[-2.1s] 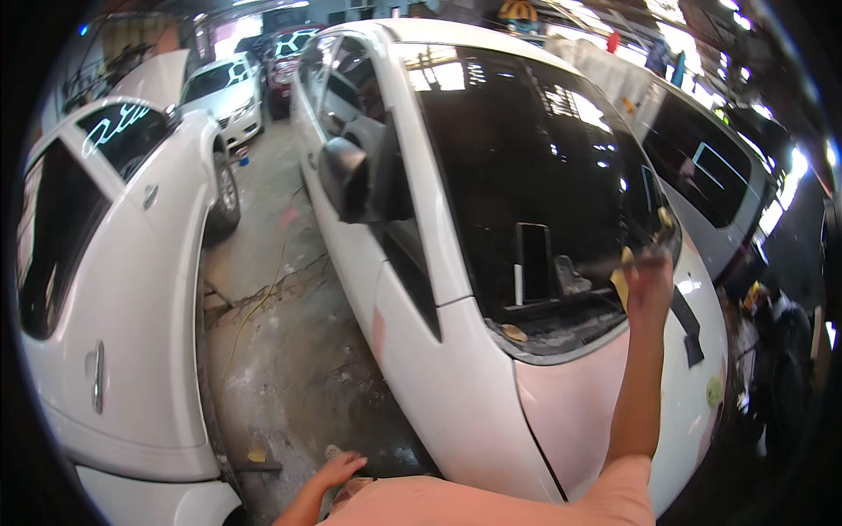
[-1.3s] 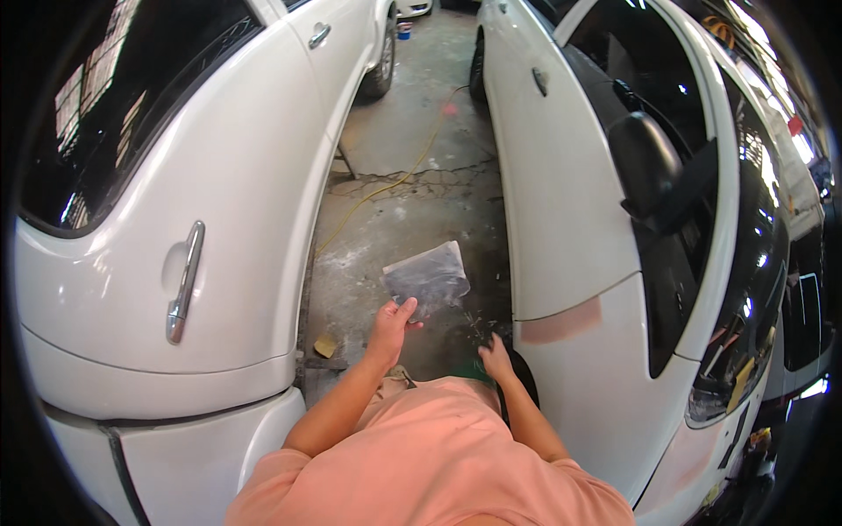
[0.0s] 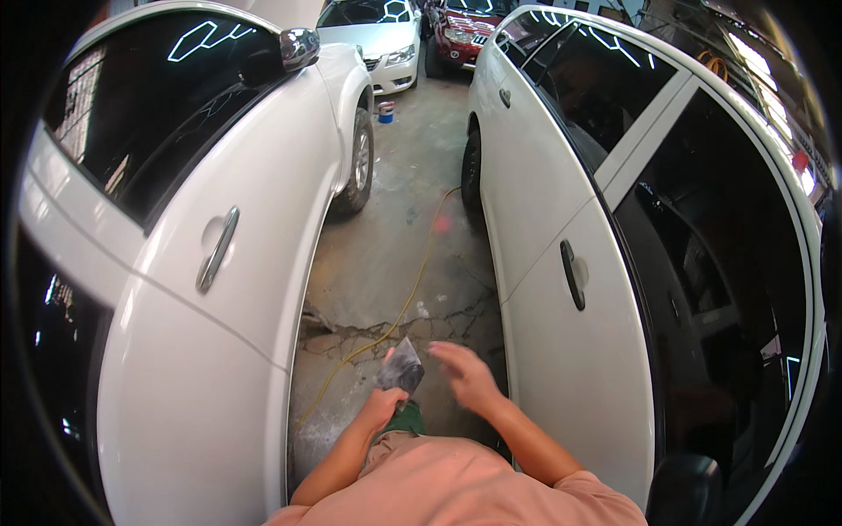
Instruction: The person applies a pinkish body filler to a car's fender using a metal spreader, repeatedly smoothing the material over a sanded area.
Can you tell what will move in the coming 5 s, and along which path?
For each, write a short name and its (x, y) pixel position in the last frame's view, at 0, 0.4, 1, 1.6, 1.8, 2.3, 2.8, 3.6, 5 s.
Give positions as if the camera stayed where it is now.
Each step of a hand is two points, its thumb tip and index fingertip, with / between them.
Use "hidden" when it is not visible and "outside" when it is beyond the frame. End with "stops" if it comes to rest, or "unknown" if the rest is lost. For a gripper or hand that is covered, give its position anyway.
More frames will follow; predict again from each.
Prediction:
dark metal spreader: (401, 368) (401, 252) (389, 170) (418, 126) (416, 115) (401, 87) (415, 73) (435, 63) (431, 47)
light metal spreader: (423, 354) (386, 259) (384, 174) (424, 112) (436, 95) (422, 76) (423, 58) (431, 54) (435, 41)
left hand: (402, 393)/(400, 369) (400, 278)/(396, 247) (393, 190)/(383, 167) (425, 130)/(420, 120) (408, 111)/(413, 113) (396, 84)/(399, 87) (415, 70)/(414, 70) (434, 68)/(436, 61) (434, 47)/(430, 46)
right hand: (449, 372)/(433, 350) (392, 273)/(378, 247) (391, 178)/(384, 162) (427, 117)/(426, 109) (434, 98)/(433, 90) (421, 77)/(421, 73) (422, 59)/(420, 56) (435, 55)/(432, 50) (435, 45)/(433, 39)

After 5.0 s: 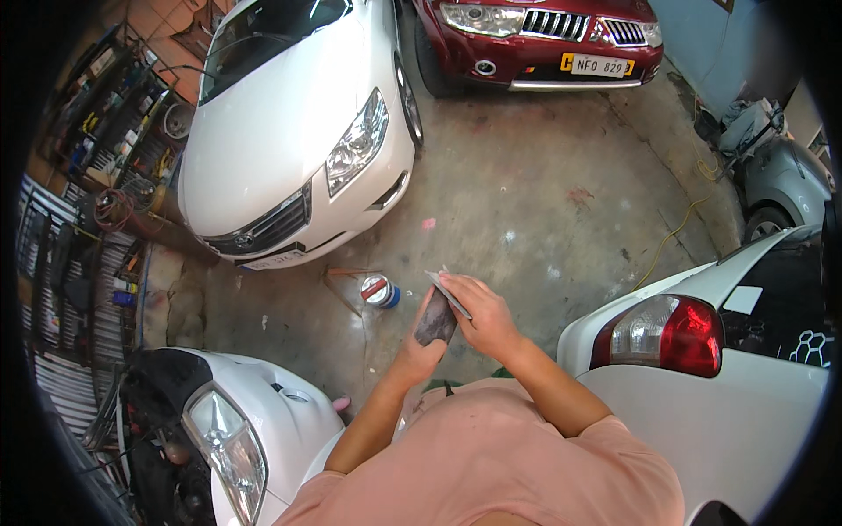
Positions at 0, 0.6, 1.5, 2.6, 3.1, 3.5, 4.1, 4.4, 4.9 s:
dark metal spreader: (435, 320) (427, 248) (427, 285) (422, 275) (419, 272) (423, 277) (433, 286) (406, 272) (429, 271)
light metal spreader: (449, 295) (413, 276) (427, 248) hidden hidden hidden (449, 228) (453, 268) (447, 244)
left hand: (450, 339)/(433, 288) (423, 294)/(426, 244) (413, 272)/(435, 264) (428, 293)/(427, 255) (431, 290)/(422, 248) (428, 292)/(423, 251) (433, 299)/(436, 264) (383, 263)/(399, 256) (405, 261)/(405, 245)
right hand: (453, 321)/(435, 295) (421, 278)/(412, 253) (436, 272)/(427, 251) (435, 279)/(417, 251) (428, 276)/(415, 252) (428, 270)/(421, 248) (448, 240)/(448, 225) (455, 278)/(447, 253) (455, 270)/(451, 245)

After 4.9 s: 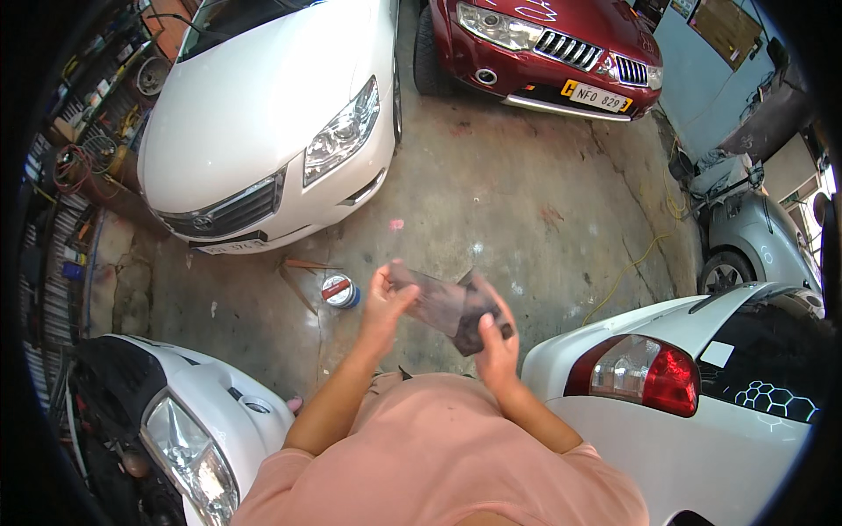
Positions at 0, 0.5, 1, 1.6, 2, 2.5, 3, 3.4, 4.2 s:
dark metal spreader: (441, 306) (440, 292) (436, 280) (432, 308) (413, 306) (408, 302) (414, 310) (421, 298) (452, 304)
light metal spreader: (471, 283) (423, 351) (426, 329) (445, 328) (458, 327) (473, 326) (461, 335) (451, 342) (464, 306)
left hand: (409, 289)/(405, 269) (444, 319)/(442, 272) (434, 325)/(434, 278) (433, 328)/(435, 282) (430, 323)/(425, 278) (385, 295)/(402, 288) (394, 303)/(405, 292) (405, 325)/(422, 295) (442, 318)/(444, 298)
right hand: (481, 315)/(473, 284) (443, 352)/(423, 322) (441, 322)/(431, 297) (443, 308)/(444, 283) (436, 310)/(434, 286) (470, 333)/(467, 304) (476, 320)/(475, 292) (464, 346)/(446, 318) (473, 271)/(481, 256)

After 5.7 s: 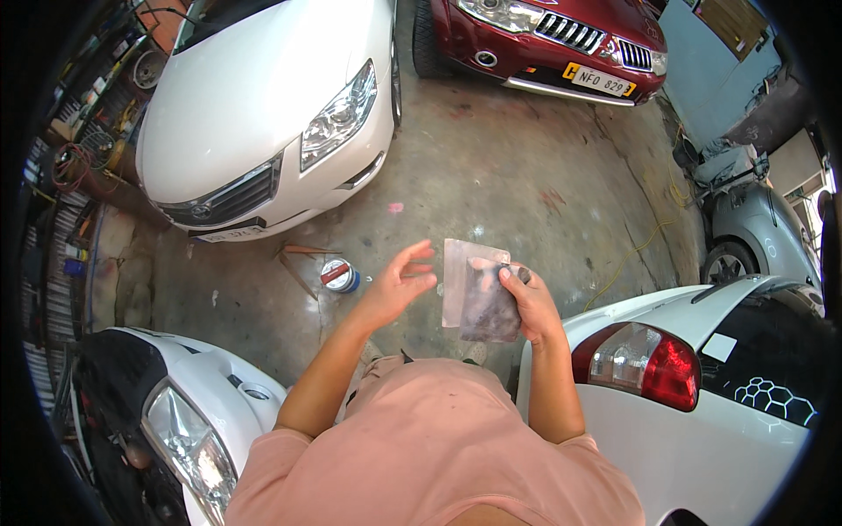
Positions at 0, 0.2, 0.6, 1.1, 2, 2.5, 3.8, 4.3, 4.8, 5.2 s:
dark metal spreader: (492, 305) (495, 294) (521, 225) (389, 166) (243, 150) (213, 177) (232, 136) (196, 178) (251, 234) (394, 245)
light metal spreader: (464, 267) (467, 257) (509, 182) (370, 132) (214, 233) (218, 227) (182, 161) (148, 211) (214, 264) (261, 294)
left hand: (427, 265)/(435, 260) (450, 247)/(456, 261) (468, 296)/(464, 301) (401, 191)/(416, 187) (231, 242)/(208, 268) (219, 234)/(214, 249) (214, 149)/(224, 150) (183, 187)/(186, 192) (239, 246)/(247, 251) (410, 255)/(400, 255)
right hand: (501, 272)/(489, 271) (507, 255)/(495, 257) (540, 187)/(525, 182) (396, 128)/(389, 124) (254, 127)/(236, 136) (231, 165)/(223, 175) (213, 127)/(220, 133) (271, 138)/(283, 141) (369, 185)/(367, 191) (408, 178)/(409, 179)

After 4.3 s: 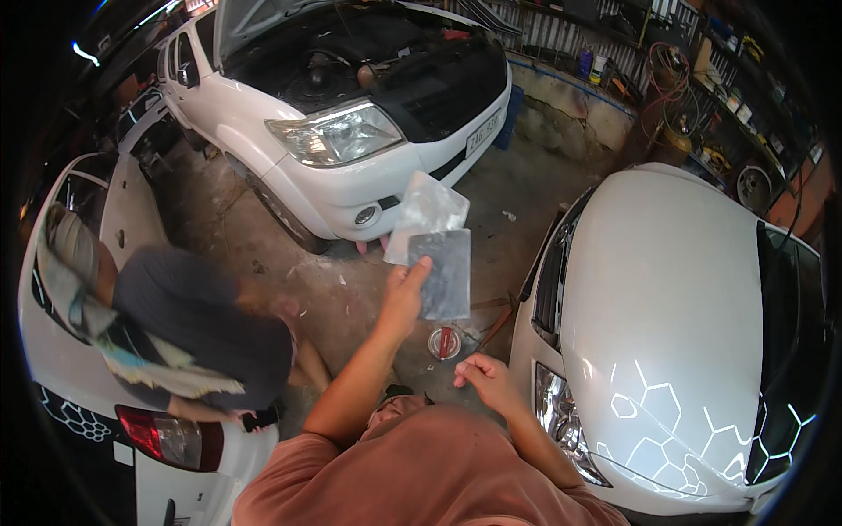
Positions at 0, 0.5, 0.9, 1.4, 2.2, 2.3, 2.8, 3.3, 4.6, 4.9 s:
dark metal spreader: (441, 275) (409, 302) (384, 401) (388, 323) (417, 305) (415, 306) (410, 321) (420, 319) (444, 342) (443, 323)
light metal spreader: (426, 213) (406, 257) (399, 281) (394, 299) (412, 282) (409, 283) (407, 296) (418, 292) (449, 319) (446, 297)
round can lid with red tube on top: (443, 343) (443, 343) (443, 343) (443, 343) (445, 346) (445, 345) (445, 344) (446, 343) (464, 340) (484, 347)
left hand: (428, 260)/(437, 259) (397, 288)/(401, 292) (364, 404)/(374, 399) (381, 312)/(383, 317) (407, 295)/(411, 296) (405, 296)/(409, 296) (400, 312)/(405, 312) (411, 311)/(415, 311) (439, 330)/(442, 334) (434, 313)/(439, 314)
right hand: (462, 363)/(459, 373) (446, 417)/(452, 412) (436, 449)/(442, 450) (425, 399)/(429, 401) (460, 341)/(460, 340) (461, 340)/(462, 339) (463, 336)/(464, 336) (464, 336)/(464, 335) (480, 338)/(478, 337) (503, 349)/(501, 349)

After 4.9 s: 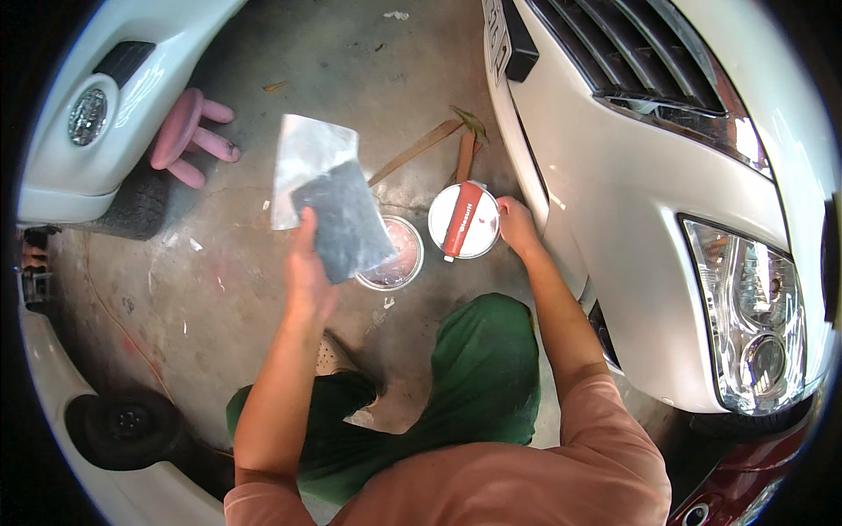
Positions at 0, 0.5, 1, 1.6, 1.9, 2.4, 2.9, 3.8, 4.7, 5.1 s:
dark metal spreader: (343, 221) (299, 240) (308, 256) (321, 246) (350, 247) (334, 249) (303, 238) (496, 278) (469, 241) (359, 218)
light metal spreader: (313, 153) (263, 177) (278, 189) (303, 171) (339, 170) (315, 174) (286, 162) (297, 173) (299, 180) (308, 175)
round can lid with red tube on top: (464, 220) (477, 272) (473, 230) (467, 224) stops
left hand: (304, 211)/(325, 204) (258, 232)/(276, 221) (269, 245)/(288, 235) (289, 226)/(307, 225) (316, 221)/(339, 220) (302, 223)/(327, 223) (266, 218)/(290, 215) (275, 199)/(285, 195) (288, 203)/(297, 197) (295, 207)/(309, 203)
right hand: (500, 207)/(496, 206) (504, 267)/(501, 264) (500, 228)/(497, 225) (485, 266)/(483, 271) (434, 214)/(423, 204) (338, 243)/(332, 187) (324, 247)/(314, 202) (519, 297)/(509, 290) (520, 265)/(502, 246) (396, 226)/(380, 218)

